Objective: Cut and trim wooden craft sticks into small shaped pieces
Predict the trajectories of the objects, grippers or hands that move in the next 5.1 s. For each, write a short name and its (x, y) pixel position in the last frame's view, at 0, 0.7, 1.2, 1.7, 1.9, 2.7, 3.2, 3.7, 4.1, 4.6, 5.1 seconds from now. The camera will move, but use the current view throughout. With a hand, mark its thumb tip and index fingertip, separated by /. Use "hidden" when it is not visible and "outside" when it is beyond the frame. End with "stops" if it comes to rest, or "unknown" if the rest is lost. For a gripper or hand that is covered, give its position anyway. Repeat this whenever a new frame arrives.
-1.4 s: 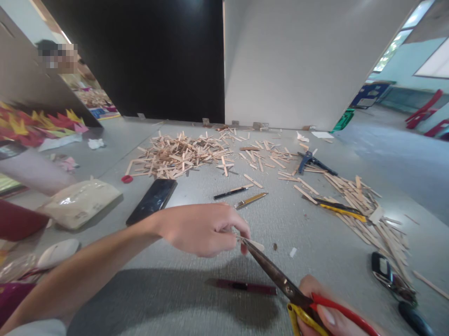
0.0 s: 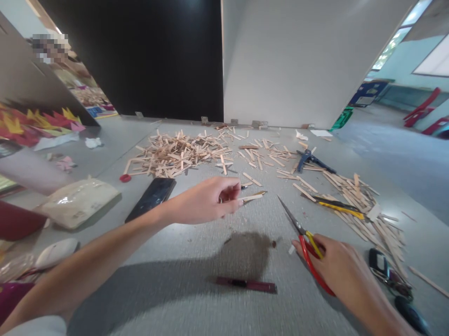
scissors with red and yellow handles: (304, 237) (298, 225) stops
wooden craft stick: (245, 200) (240, 202) (244, 202) (246, 210) (246, 212) (247, 216) (247, 216) (248, 216) (249, 211) stops
maroon utility knife: (245, 284) (245, 284) (276, 239) (268, 226) (266, 223) (268, 231) (271, 233) (271, 232) (271, 231) (265, 230) (266, 231)
left hand: (244, 203)/(231, 205) (250, 185)/(245, 191) (248, 209)/(241, 220) (245, 218)/(237, 232) (244, 217)/(240, 232) (244, 218)/(237, 232) (247, 216)/(237, 232) (245, 218)/(237, 231) (256, 216)/(254, 233) stops
right hand: (292, 239)/(310, 257) (263, 279)/(247, 271) (283, 244)/(269, 232) (272, 241)/(260, 223) (271, 243)/(258, 220) (271, 242)/(258, 227) (269, 240)/(255, 228) (268, 235)/(255, 226) (272, 242)/(259, 226) (269, 249)/(257, 231) (271, 246)/(260, 229)

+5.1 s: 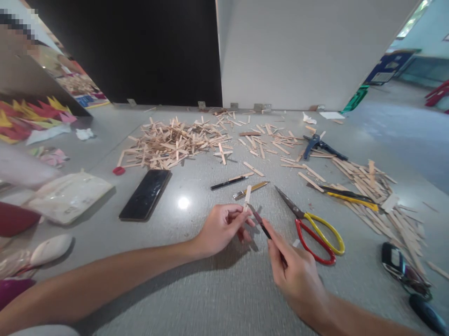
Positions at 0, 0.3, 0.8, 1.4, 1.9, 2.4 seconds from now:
maroon utility knife: (267, 232) (269, 237) (277, 222) (274, 225) (271, 233) (268, 246)
left hand: (260, 211)/(253, 227) (256, 210)/(252, 226) (242, 206)/(236, 219) (243, 205)/(232, 222) (245, 208)/(245, 219) (240, 189)/(239, 202)
right hand: (273, 242)/(262, 223) (272, 244)/(258, 224) (281, 231)/(269, 209) (278, 232)/(265, 210) (270, 235)/(259, 219) (330, 245)/(318, 239)

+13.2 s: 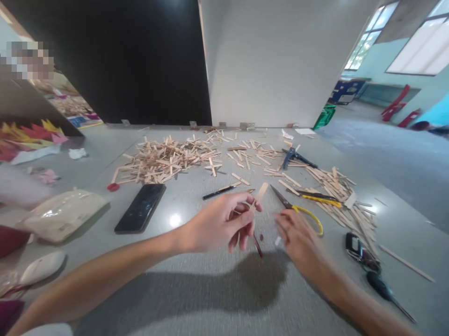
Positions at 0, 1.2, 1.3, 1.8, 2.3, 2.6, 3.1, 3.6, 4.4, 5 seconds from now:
wooden craft stick: (256, 201) (245, 212) (245, 213) (247, 216) (248, 217) (248, 217) (246, 215) (246, 217) (246, 214) (245, 212)
maroon utility knife: (257, 242) (270, 239) (269, 240) (268, 241) (267, 246) (267, 246) (266, 244) (264, 240) stops
left hand: (261, 213)/(261, 216) (246, 215)/(245, 232) (246, 216)/(246, 232) (245, 221)/(248, 234) (244, 226)/(244, 237) (244, 227)/(244, 237) (246, 220)/(247, 237) (246, 220)/(248, 237) (250, 216)/(244, 241) (249, 212)/(255, 231)
right hand: (281, 225)/(270, 219) (269, 241)/(258, 224) (268, 242)/(258, 227) (268, 243)/(258, 227) (264, 246)/(254, 231) (264, 247)/(252, 232) (261, 245)/(252, 230) (276, 250)/(253, 233) (258, 240)/(251, 228) (265, 242)/(251, 230)

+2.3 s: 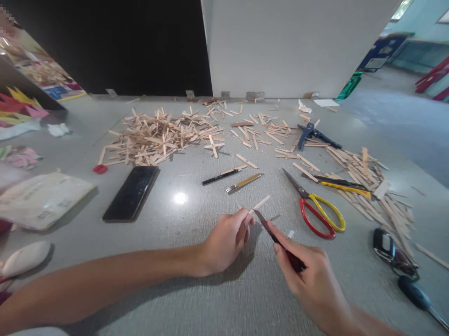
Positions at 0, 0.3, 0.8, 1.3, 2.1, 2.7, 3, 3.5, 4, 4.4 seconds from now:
wooden craft stick: (255, 208) (255, 208) (254, 205) (253, 207) (253, 205) (253, 203) (270, 221) (267, 230) (264, 231) (262, 234)
maroon utility knife: (279, 243) (278, 243) (277, 240) (275, 237) (275, 237) (278, 236) (306, 219) (300, 228) (296, 226) (293, 228)
left hand: (251, 219)/(251, 231) (250, 220)/(250, 231) (253, 212)/(253, 230) (254, 212)/(255, 229) (260, 209)/(251, 236) (259, 206)/(264, 224) (259, 223)/(267, 224) (265, 229)/(269, 232) (273, 240)/(267, 238) (275, 239)/(260, 241)
right hand: (275, 243)/(262, 223) (275, 245)/(260, 224) (271, 242)/(260, 222) (291, 250)/(262, 226) (269, 238)/(258, 219) (276, 240)/(259, 223) (289, 224)/(280, 218) (287, 227)/(279, 235) (284, 228)/(275, 228) (282, 231)/(274, 233)

